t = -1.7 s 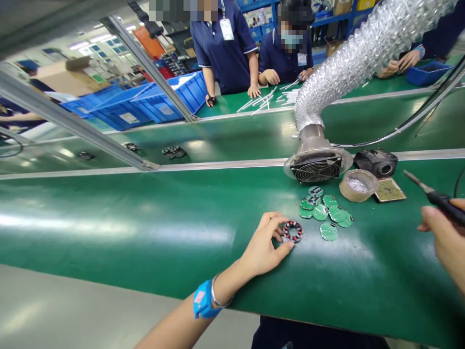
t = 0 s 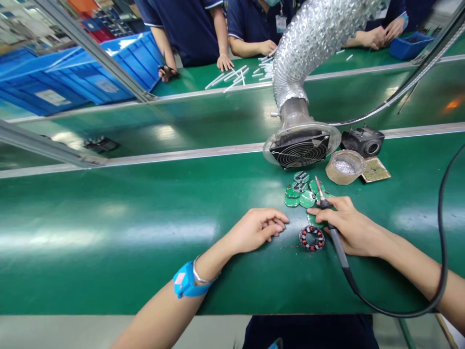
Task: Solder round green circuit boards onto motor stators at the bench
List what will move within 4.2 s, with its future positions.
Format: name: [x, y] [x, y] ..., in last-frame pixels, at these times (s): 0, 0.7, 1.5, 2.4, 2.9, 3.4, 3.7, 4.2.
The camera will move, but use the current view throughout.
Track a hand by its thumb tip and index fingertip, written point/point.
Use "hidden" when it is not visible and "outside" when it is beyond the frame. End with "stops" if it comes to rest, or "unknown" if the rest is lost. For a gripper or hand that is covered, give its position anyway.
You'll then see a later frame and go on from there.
soldering iron: [333, 233] [331, 239] [357, 260] [377, 296] [376, 297] [343, 252] [341, 255] [348, 261]
round green circuit board: [316, 218] [312, 238] [313, 238] [315, 237] [315, 237] [315, 237] [310, 237] [311, 232]
left hand: [283, 227]/[287, 222] [299, 244]/[300, 242] [306, 246]/[306, 249] [305, 243]/[306, 248] [304, 243]/[305, 248] [304, 241]/[304, 245] [292, 245]/[298, 247] [316, 249]/[308, 247]
right hand: [333, 228]/[318, 225] [312, 252]/[310, 232] [343, 253]/[320, 244] [364, 281]/[348, 275] [365, 282]/[350, 275] [327, 246]/[317, 238] [322, 247]/[314, 239] [323, 241]/[316, 239]

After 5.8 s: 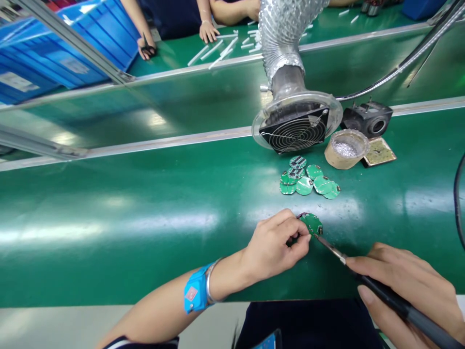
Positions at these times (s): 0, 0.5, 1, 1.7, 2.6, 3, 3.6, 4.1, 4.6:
soldering iron: [389, 296] [403, 299] [339, 244] [352, 244] [383, 275] [377, 279] [377, 285] [377, 229] [339, 233]
round green circuit board: [311, 226] [310, 224] [306, 226] [309, 216] [310, 225] [310, 225] [310, 225] [309, 224] [301, 223]
left hand: [304, 234]/[306, 237] [304, 235]/[305, 238] [302, 250]/[292, 235] [319, 235]/[307, 240] [297, 226]/[300, 228] [297, 225]/[300, 229] [297, 225]/[298, 229] [301, 234]/[302, 227] [302, 234]/[297, 227]
right hand: [371, 282]/[353, 270] [381, 278]/[361, 269] [319, 236]/[309, 232] [323, 228]/[313, 228] [359, 258]/[335, 239] [353, 265]/[335, 251] [363, 269]/[343, 258] [344, 217]/[338, 210] [308, 218]/[303, 222]

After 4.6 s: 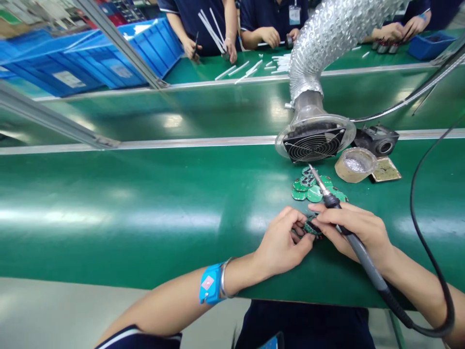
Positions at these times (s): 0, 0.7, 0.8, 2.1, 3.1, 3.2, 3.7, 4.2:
soldering iron: [349, 236] [352, 247] [351, 247] [337, 252] [343, 255] [344, 255] [346, 255] [348, 256]
motor stator with copper windings: [311, 229] [310, 230] [310, 229] [316, 240] [315, 233] [313, 234] stops
round green circuit board: [312, 226] [319, 231] [319, 231] [319, 239] [317, 235] stops
left hand: [311, 237]/[307, 230] [309, 239]/[310, 225] [309, 239]/[312, 227] [317, 251]/[326, 228] [313, 248]/[315, 220] [306, 234]/[310, 228] [305, 230]/[305, 234] [301, 247]/[310, 234]
right hand: [320, 221]/[317, 224] [329, 242]/[320, 233] [329, 241]/[319, 235] [318, 248]/[323, 233] [319, 250]/[323, 235] [319, 250]/[323, 235] [321, 249]/[326, 238] [318, 248]/[328, 236]

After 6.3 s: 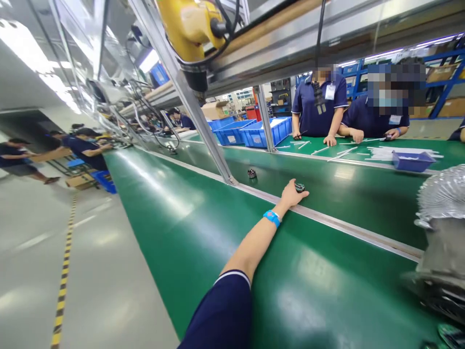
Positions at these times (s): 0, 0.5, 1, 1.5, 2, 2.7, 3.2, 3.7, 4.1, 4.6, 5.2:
motor stator with copper windings: [299, 188] [290, 191] stops
motor stator with copper windings: [252, 174] [250, 172] [373, 333] outside outside outside outside outside outside outside outside
left hand: [302, 186]/[294, 178] [254, 169]/[249, 168] outside/[379, 328] outside outside outside outside outside outside outside outside

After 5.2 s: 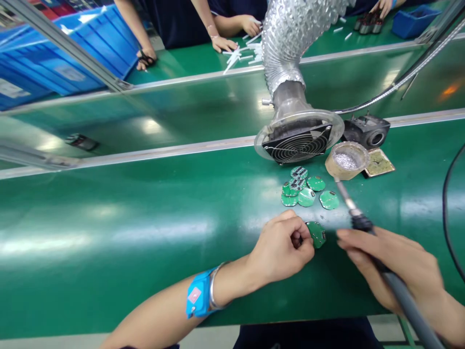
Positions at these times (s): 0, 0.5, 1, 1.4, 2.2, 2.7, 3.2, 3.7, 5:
soldering iron: [378, 257] [342, 254] [338, 257] [399, 297] [388, 301] [343, 256] [352, 242] [335, 244] [374, 288]
left hand: [306, 244]/[307, 247] [301, 248]/[301, 246] [309, 247]/[305, 250] [305, 249]/[307, 252] [305, 249]/[308, 252] [290, 246]/[301, 242] [316, 243]/[310, 243] [303, 234]/[299, 237] [304, 231]/[303, 234]
right hand: [352, 251]/[339, 239] [323, 246]/[314, 238] [321, 245]/[306, 243] [376, 281]/[354, 258] [379, 295]/[358, 281] [323, 244]/[310, 241] [325, 241]/[317, 227] [320, 234]/[304, 232] [363, 273]/[341, 265]

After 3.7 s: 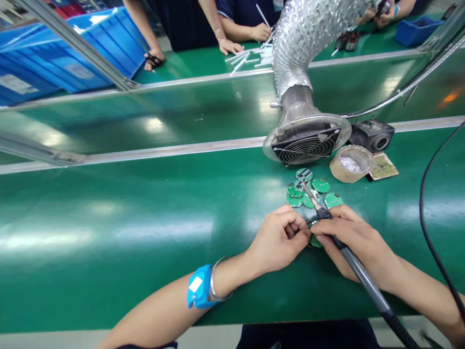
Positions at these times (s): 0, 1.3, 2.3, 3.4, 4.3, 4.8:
soldering iron: [341, 245] [381, 287] [356, 244] [351, 243] [358, 236] [345, 243]
left hand: [308, 235]/[305, 238] [310, 231]/[309, 235] [304, 239]/[307, 239] [308, 244]/[313, 224] [310, 244]/[321, 229] [327, 249]/[325, 228]
right hand: [326, 235]/[311, 233] [369, 274]/[349, 265] [323, 231]/[319, 234] [337, 238]/[315, 235] [328, 244]/[324, 226] [320, 255]/[326, 229]

